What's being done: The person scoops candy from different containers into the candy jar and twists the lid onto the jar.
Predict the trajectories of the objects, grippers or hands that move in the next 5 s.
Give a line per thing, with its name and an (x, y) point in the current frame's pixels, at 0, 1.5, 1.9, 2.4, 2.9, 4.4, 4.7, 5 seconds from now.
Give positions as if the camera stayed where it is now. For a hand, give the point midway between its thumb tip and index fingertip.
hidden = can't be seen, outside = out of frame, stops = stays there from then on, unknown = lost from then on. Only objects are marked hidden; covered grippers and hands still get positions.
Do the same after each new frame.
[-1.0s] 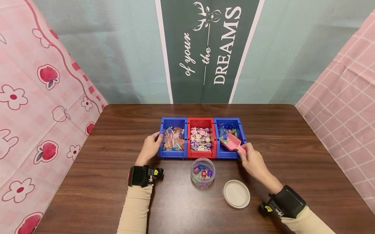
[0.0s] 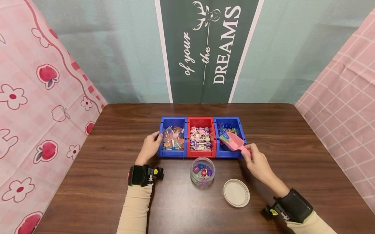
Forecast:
pink plastic scoop: (235, 142) (228, 167) (227, 167) (226, 167) (226, 165) (227, 170) (227, 167) (233, 156)
right hand: (249, 152) (245, 175) (244, 174) (243, 172) (241, 170) (243, 175) (244, 172) (248, 159)

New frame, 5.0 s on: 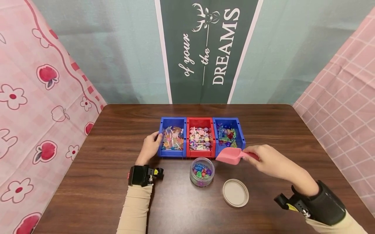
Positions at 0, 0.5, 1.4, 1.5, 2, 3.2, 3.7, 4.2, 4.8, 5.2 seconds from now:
pink plastic scoop: (232, 155) (237, 144) (234, 145) (233, 146) (230, 145) (230, 144) stops
right hand: (247, 159) (251, 147) (241, 142) (239, 143) (238, 146) (243, 151) stops

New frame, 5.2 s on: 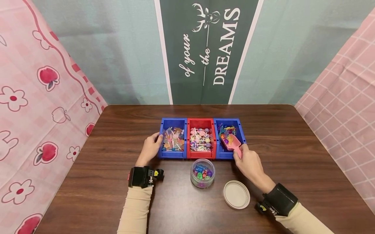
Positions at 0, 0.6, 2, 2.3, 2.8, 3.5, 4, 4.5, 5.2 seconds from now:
pink plastic scoop: (233, 142) (234, 143) (234, 144) (232, 147) (228, 159) (227, 169) (228, 169) (227, 167) (223, 166)
right hand: (243, 153) (245, 154) (249, 155) (249, 159) (246, 168) (245, 176) (244, 175) (245, 173) (239, 171)

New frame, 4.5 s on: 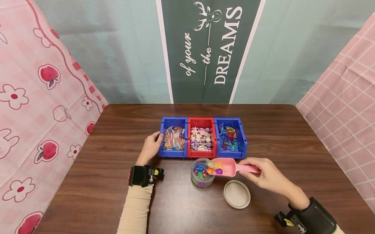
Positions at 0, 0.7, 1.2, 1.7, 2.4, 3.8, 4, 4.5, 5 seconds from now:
pink plastic scoop: (227, 167) (223, 165) (224, 166) (225, 168) (231, 162) (237, 146) (236, 146) (234, 145) (232, 145)
right hand: (245, 173) (240, 171) (242, 172) (243, 174) (249, 166) (252, 144) (250, 142) (246, 140) (243, 144)

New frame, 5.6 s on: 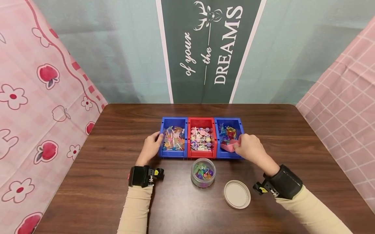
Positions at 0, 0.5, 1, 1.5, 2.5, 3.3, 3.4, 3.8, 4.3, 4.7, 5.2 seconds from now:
pink plastic scoop: (230, 146) (230, 143) (230, 142) (231, 143) (236, 143) (235, 143) (235, 143) (236, 142) (239, 140) (242, 141) (239, 144)
right hand: (244, 148) (242, 149) (239, 151) (241, 152) (248, 154) (248, 154) (248, 154) (249, 153) (253, 152) (257, 153) (255, 157)

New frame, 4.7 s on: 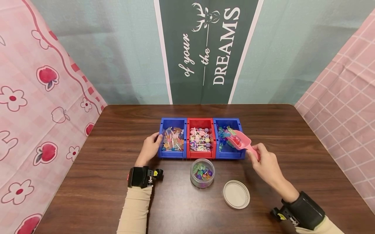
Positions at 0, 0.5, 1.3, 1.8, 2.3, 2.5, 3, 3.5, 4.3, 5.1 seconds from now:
pink plastic scoop: (241, 141) (238, 144) (230, 154) (224, 165) (224, 169) (224, 169) (224, 168) (221, 167) (220, 167) (222, 169)
right hand: (256, 153) (253, 157) (246, 165) (242, 174) (241, 177) (240, 177) (241, 175) (237, 173) (236, 172) (239, 176)

